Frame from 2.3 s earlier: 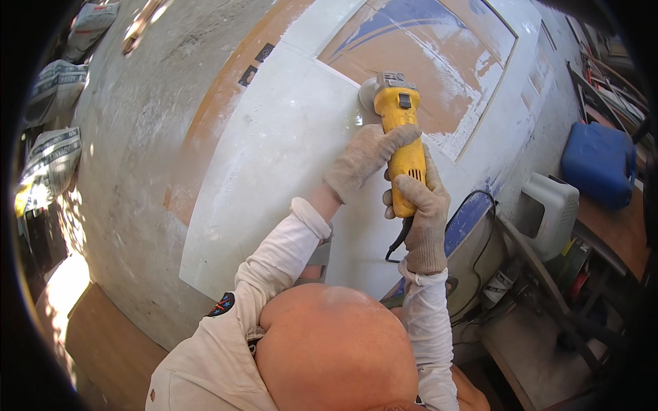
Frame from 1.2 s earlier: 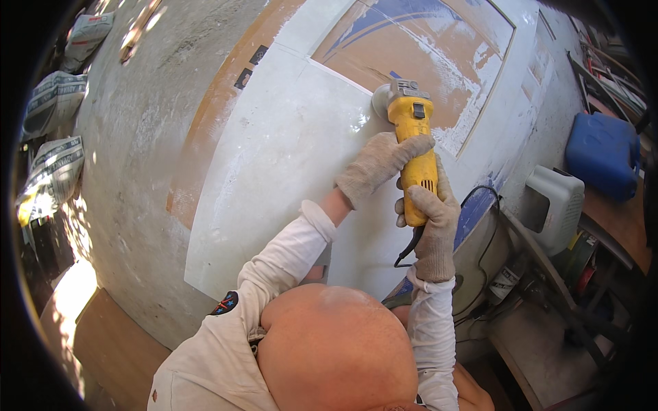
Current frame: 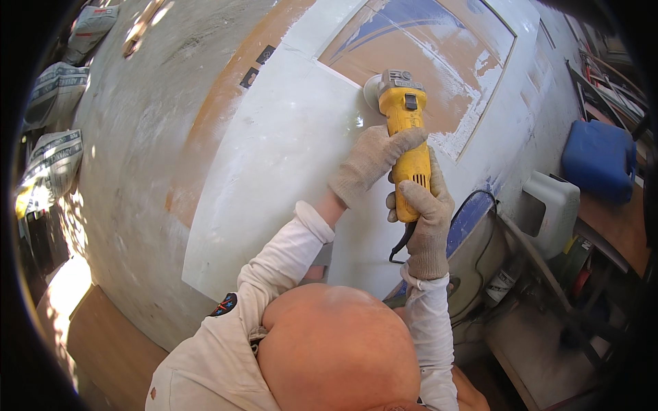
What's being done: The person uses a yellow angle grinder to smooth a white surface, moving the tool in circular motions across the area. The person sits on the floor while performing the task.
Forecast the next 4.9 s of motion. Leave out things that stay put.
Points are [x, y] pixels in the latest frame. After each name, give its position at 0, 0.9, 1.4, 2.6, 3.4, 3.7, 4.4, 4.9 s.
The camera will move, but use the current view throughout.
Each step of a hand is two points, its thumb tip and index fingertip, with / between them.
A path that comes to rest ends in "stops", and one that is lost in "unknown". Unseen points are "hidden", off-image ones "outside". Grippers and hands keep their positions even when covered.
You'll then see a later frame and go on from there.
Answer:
yellow angle grinder: [408, 144] [388, 130] [395, 137] [393, 134] [408, 146] [416, 154] [396, 135] [389, 134]
left hand: [421, 132]/[414, 140] [397, 116]/[392, 130] [403, 123]/[397, 136] [401, 119]/[394, 133] [420, 137]/[409, 150] [431, 143]/[420, 161] [407, 122]/[399, 133] [399, 119]/[392, 133]
right hand: [405, 181]/[419, 151] [383, 161]/[402, 137] [391, 168]/[407, 143] [390, 164]/[404, 140] [408, 180]/[415, 154] [415, 189]/[424, 162] [392, 168]/[406, 141] [386, 165]/[401, 140]

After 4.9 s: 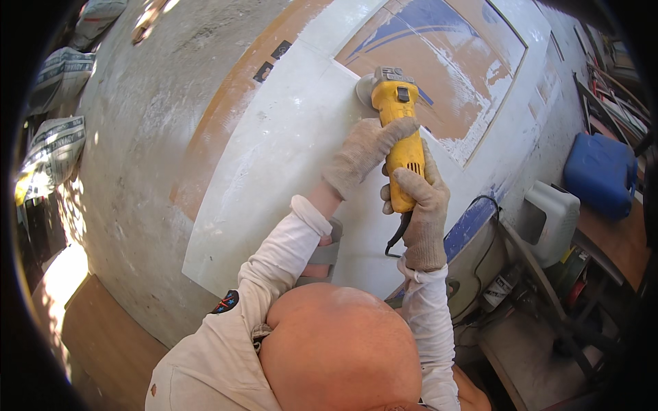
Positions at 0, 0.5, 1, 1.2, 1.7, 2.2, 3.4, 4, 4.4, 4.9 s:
yellow angle grinder: [402, 138] [416, 149] [406, 136] [397, 129] [399, 134] [416, 149] [400, 133] [417, 150] [406, 134] [397, 129]
left hand: [413, 124]/[403, 137] [428, 140]/[418, 151] [419, 125]/[408, 135] [409, 116]/[398, 129] [409, 121]/[398, 134] [428, 135]/[417, 148] [407, 116]/[401, 128] [429, 137]/[421, 148] [417, 120]/[410, 130] [405, 112]/[397, 126]
right hand: [400, 169]/[413, 144] [413, 183]/[423, 157] [402, 170]/[414, 142] [393, 161]/[407, 135] [395, 164]/[408, 140] [413, 180]/[423, 156] [395, 161]/[411, 137] [416, 181]/[426, 157] [401, 166]/[415, 140] [391, 157]/[407, 134]

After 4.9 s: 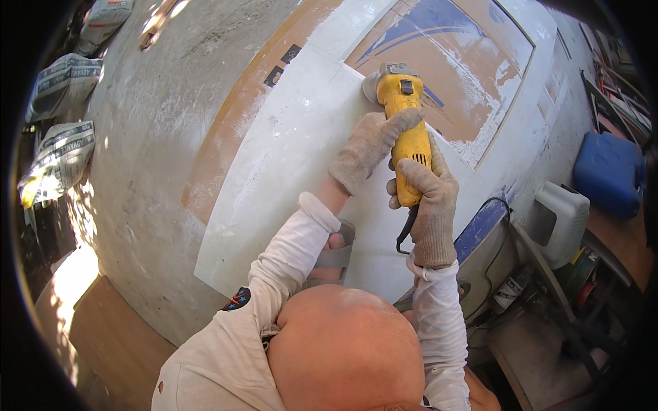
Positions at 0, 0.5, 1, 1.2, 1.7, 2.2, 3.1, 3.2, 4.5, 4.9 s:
yellow angle grinder: [408, 133] [417, 142] [430, 155] [439, 168] [449, 196] [448, 207] [424, 155] [423, 153] [431, 156] [430, 158]
left hand: [416, 116]/[408, 129] [424, 126]/[418, 137] [442, 143]/[432, 154] [452, 159]/[442, 167] [459, 209]/[449, 188] [454, 231]/[452, 205] [439, 141]/[431, 158] [440, 141]/[431, 159] [448, 141]/[435, 158] [446, 138]/[432, 162]
right hand: [403, 161]/[419, 137] [414, 172]/[426, 148] [429, 187]/[437, 162] [436, 198]/[446, 174] [426, 242]/[442, 202] [425, 245]/[440, 210] [412, 179]/[416, 150] [413, 177]/[417, 149] [421, 170]/[423, 148] [421, 172]/[424, 148]

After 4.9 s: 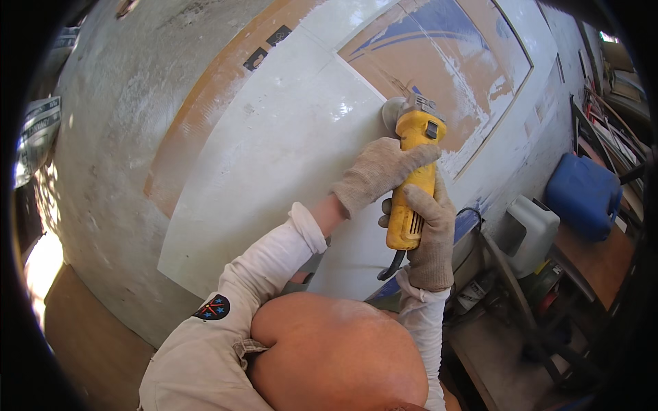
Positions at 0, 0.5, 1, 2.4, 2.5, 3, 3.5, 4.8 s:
yellow angle grinder: [416, 169] [424, 180] [429, 186] [415, 169] [414, 168] [414, 169] [421, 179] [414, 168]
left hand: [436, 151]/[414, 170] [445, 164]/[418, 182] [450, 170]/[421, 190] [430, 150]/[414, 164] [428, 151]/[413, 163] [430, 148]/[413, 167] [436, 164]/[420, 177] [430, 145]/[412, 167]
right hand: [409, 187]/[411, 158] [420, 197]/[421, 170] [425, 205]/[429, 177] [406, 185]/[413, 157] [405, 186]/[412, 157] [405, 185]/[412, 158] [416, 197]/[423, 169] [408, 184]/[413, 159]

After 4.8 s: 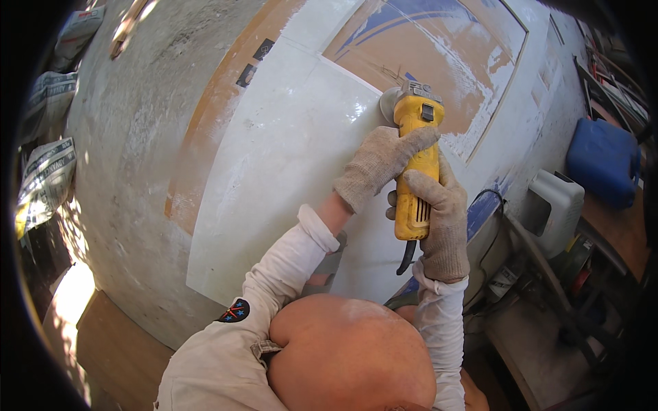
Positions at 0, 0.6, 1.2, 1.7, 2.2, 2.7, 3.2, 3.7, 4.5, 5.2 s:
yellow angle grinder: [417, 156] [432, 172] [439, 177] [419, 157] [420, 161] [429, 171] [439, 181] [433, 174] [413, 155] [421, 167]
left hand: [430, 130]/[419, 155] [448, 147]/[432, 173] [457, 158]/[436, 175] [433, 129]/[419, 154] [435, 136]/[424, 156] [443, 145]/[430, 168] [454, 163]/[438, 178] [450, 152]/[436, 175] [427, 136]/[418, 147] [435, 141]/[423, 165]
right hand: [409, 173]/[416, 146] [426, 188]/[433, 161] [432, 195]/[437, 165] [411, 172]/[416, 145] [411, 177]/[419, 149] [423, 186]/[428, 160] [434, 198]/[439, 171] [425, 194]/[432, 163] [403, 175]/[415, 145] [413, 184]/[421, 156]

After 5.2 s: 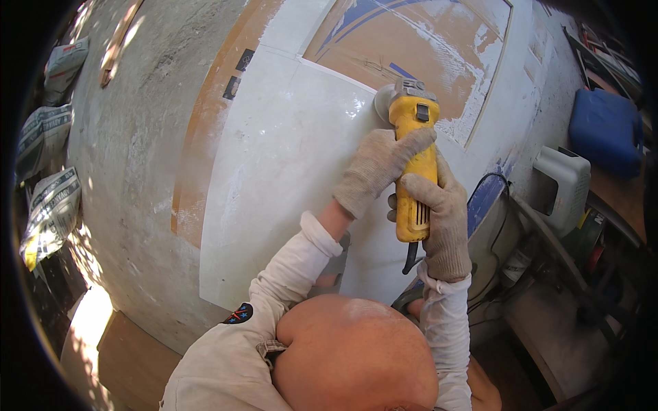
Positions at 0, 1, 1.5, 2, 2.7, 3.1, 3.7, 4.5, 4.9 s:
yellow angle grinder: [415, 157] [431, 168] [440, 177] [464, 189] [449, 181] [428, 165] [417, 160] stops
left hand: [426, 129]/[419, 156] [444, 150]/[430, 165] [456, 162]/[440, 174] [481, 182]/[474, 184] [469, 189]/[459, 173] [449, 158]/[441, 152] [434, 147]/[427, 151] [433, 136]/[428, 145] [432, 135]/[426, 148]
right hand: [407, 176]/[414, 146] [425, 188]/[431, 158] [436, 196]/[442, 168] [452, 219]/[467, 183] [488, 251]/[493, 218] [413, 227]/[421, 181] [410, 211]/[402, 195] [415, 202]/[404, 193] [415, 201]/[404, 192]

